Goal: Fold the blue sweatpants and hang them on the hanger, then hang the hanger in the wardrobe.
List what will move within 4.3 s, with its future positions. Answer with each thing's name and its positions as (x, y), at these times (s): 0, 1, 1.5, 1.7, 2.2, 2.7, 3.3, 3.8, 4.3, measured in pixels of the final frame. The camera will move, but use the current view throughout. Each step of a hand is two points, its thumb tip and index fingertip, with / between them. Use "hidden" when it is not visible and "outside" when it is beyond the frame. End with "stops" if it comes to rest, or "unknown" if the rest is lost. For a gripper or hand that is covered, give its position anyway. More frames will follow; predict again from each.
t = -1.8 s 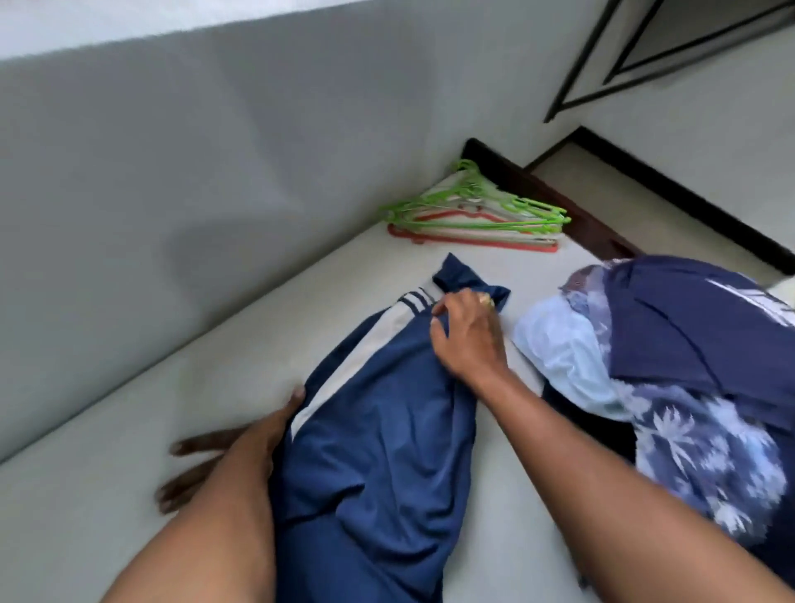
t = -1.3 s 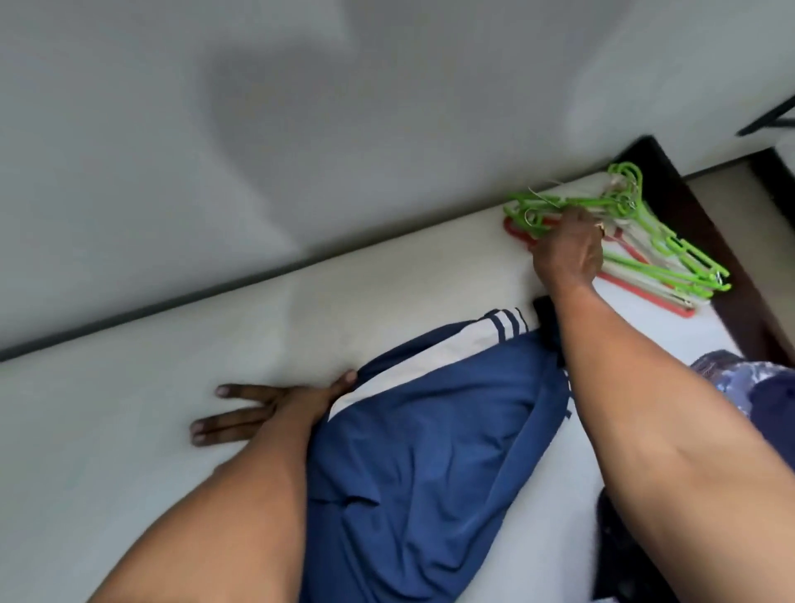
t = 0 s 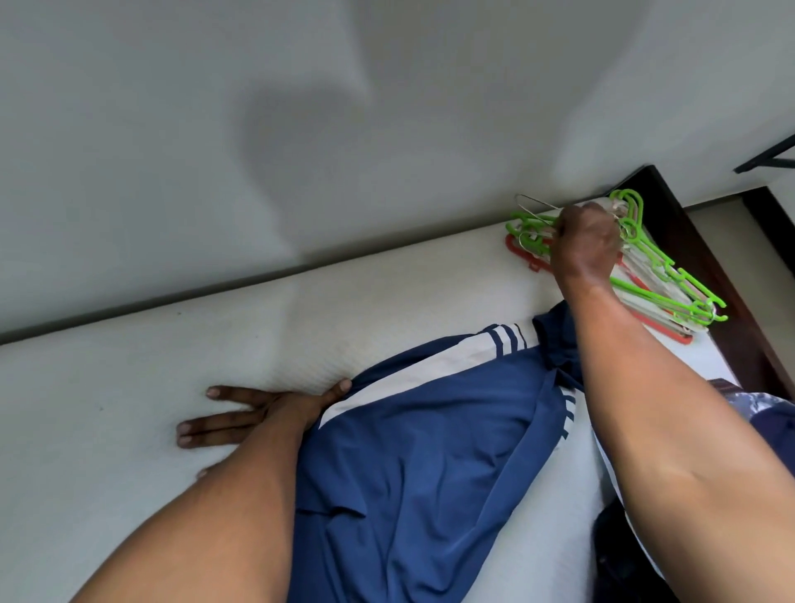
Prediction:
blue sweatpants with white stripes: (410, 497) (410, 497) (410, 497) (410, 497) (410, 497) (410, 497) (410, 497) (355, 518) (374, 482)
silver wire hanger: (578, 221) (492, 467) outside outside outside outside outside outside outside
left hand: (352, 379)/(293, 384) (357, 382)/(357, 413) (142, 589)/(157, 534) outside outside outside outside outside outside
right hand: (576, 235)/(569, 233) (433, 477)/(416, 472) outside outside outside outside outside outside outside

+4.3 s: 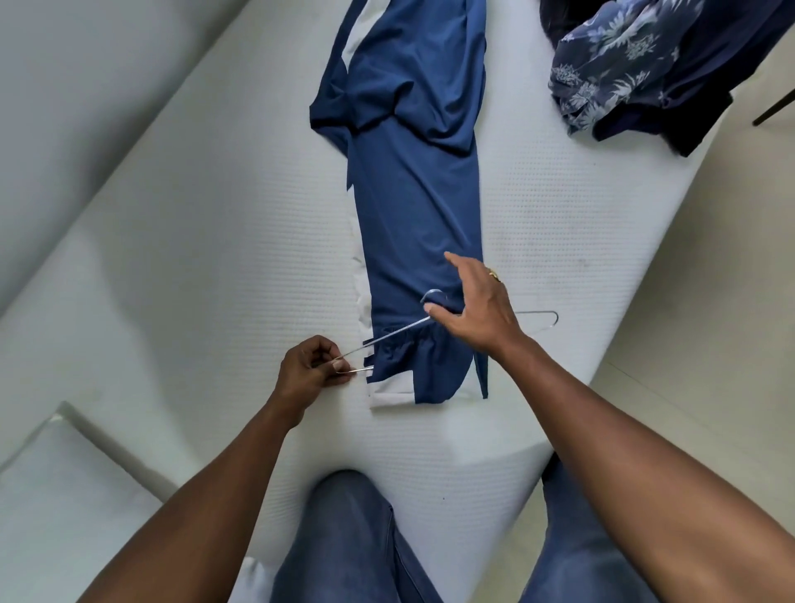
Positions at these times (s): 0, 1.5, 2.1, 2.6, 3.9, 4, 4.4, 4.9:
blue sweatpants with white stripes: (416, 187) (401, 174) (406, 147) (411, 154) (410, 120) (408, 113) (408, 105) (408, 105)
silver wire hanger: (437, 326) (441, 317) (445, 272) (436, 266) (425, 267) (426, 274) (423, 301) (430, 319)
left hand: (340, 368)/(337, 364) (418, 203)/(421, 198) (409, 125)/(412, 118) (433, 87)/(425, 32) (366, 149)/(376, 133) (367, 178)/(377, 162) (362, 208)/(369, 182) (359, 169)/(320, 148)
right hand: (429, 305)/(447, 261) (431, 272)/(430, 286) (432, 218)/(429, 236) (417, 205)/(422, 230) (423, 239)/(413, 234) (428, 245)/(417, 244) (428, 309)/(415, 286) (419, 196)/(429, 208)

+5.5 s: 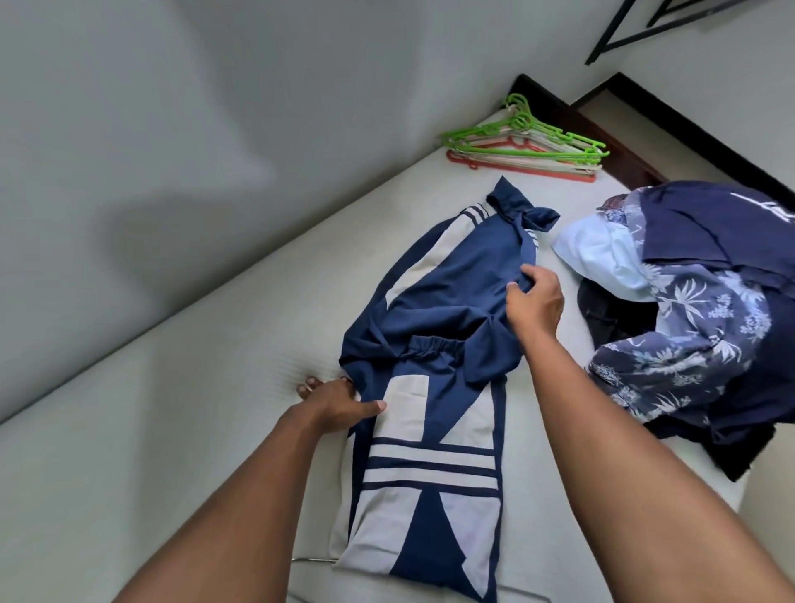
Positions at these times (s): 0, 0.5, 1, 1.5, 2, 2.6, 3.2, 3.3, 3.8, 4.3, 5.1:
blue sweatpants with white stripes: (435, 354) (431, 370) (441, 391) (431, 404) (436, 420) (435, 423) (432, 453) (432, 455) (430, 441) stops
silver wire hanger: (416, 594) (416, 594) (416, 594) (416, 594) (402, 598) (405, 600) (400, 565) (405, 556) (434, 502) (414, 557) (419, 528)
left hand: (383, 400)/(349, 377) (381, 401)/(349, 378) (365, 422)/(356, 394) (315, 555)/(323, 543) outside outside (341, 600)/outside outside outside outside outside
right hand: (514, 289)/(517, 277) (475, 325)/(514, 336) (476, 591)/(471, 583) (442, 530)/(504, 457) outside outside outside outside (421, 535)/(416, 533) (395, 602)/(390, 601) (405, 565)/(402, 570)

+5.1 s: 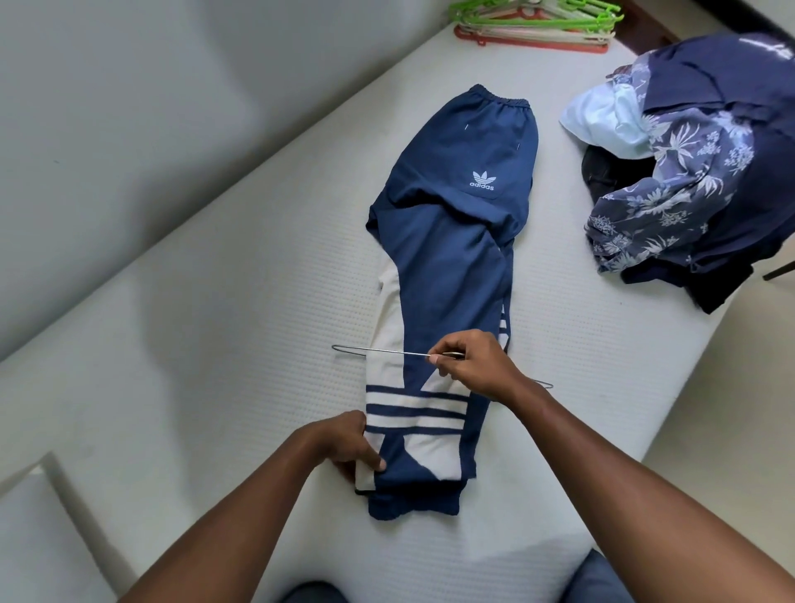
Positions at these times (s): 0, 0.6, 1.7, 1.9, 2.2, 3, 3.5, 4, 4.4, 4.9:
blue sweatpants with white stripes: (447, 286) (441, 290) (440, 305) (438, 305) (439, 309) (443, 309) (446, 309) (520, 261) outside hidden
silver wire hanger: (441, 361) (442, 352) (436, 349) (437, 351) (438, 352) (441, 348) (443, 352) (588, 106) hidden hidden
left hand: (386, 471)/(382, 442) (411, 445)/(404, 430) (399, 446)/(392, 439) (387, 484)/(378, 452) (407, 416)/(396, 415) (482, 496)/(481, 485) (399, 415)/(395, 414) (450, 249)/(408, 212) outside unknown
right hand: (433, 358)/(431, 362) (434, 349)/(431, 353) (431, 349)/(427, 353) (432, 351)/(428, 355) (436, 353)/(430, 356) (439, 347)/(431, 350) (433, 348)/(429, 353) (594, 109)/(576, 114) unknown

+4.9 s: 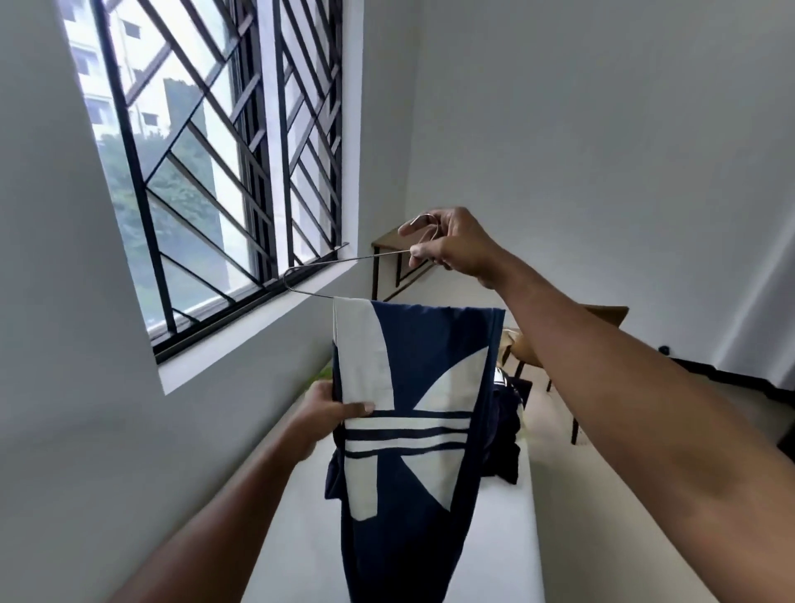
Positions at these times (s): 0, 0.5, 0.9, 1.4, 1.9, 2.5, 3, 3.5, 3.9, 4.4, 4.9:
blue sweatpants with white stripes: (414, 423) (590, 421) (737, 365) outside outside hidden hidden hidden hidden hidden hidden
silver wire hanger: (416, 276) (529, 272) (623, 259) (777, 300) outside hidden hidden hidden hidden hidden hidden
left hand: (374, 412)/(367, 397) (435, 471)/(436, 459) (559, 366)/(548, 369) (748, 281)/(752, 293) outside unknown
right hand: (422, 253)/(410, 237) (558, 246)/(549, 229) (663, 220)/(650, 207) outside outside unknown

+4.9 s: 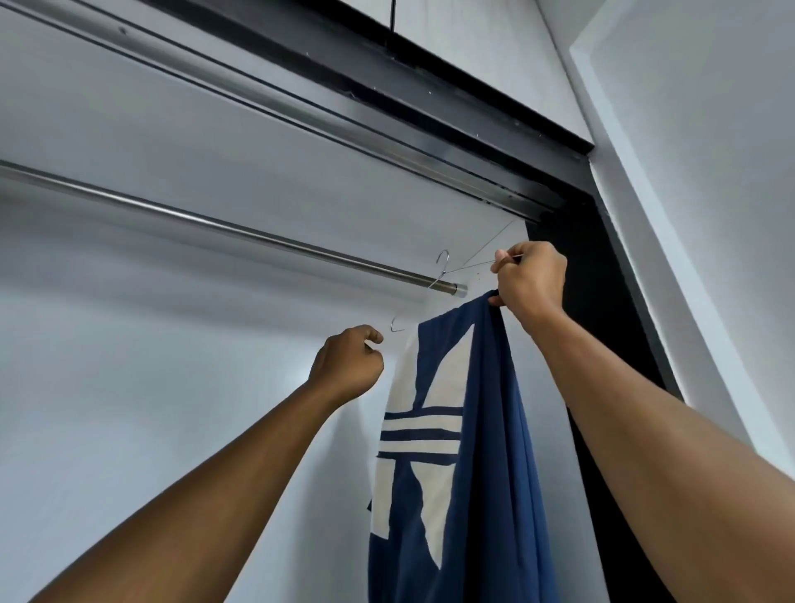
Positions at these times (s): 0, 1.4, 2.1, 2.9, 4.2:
blue sweatpants with white stripes: (453, 454) (470, 463) (462, 489) (462, 489) hidden
silver wire hanger: (450, 288) (463, 319) (456, 351) (456, 351) hidden
left hand: (368, 352)/(379, 335) (395, 386)/(395, 373) (395, 479)/(397, 454) outside unknown
right hand: (504, 253)/(501, 275) (489, 278)/(497, 289) (464, 440)/(461, 436) outside unknown

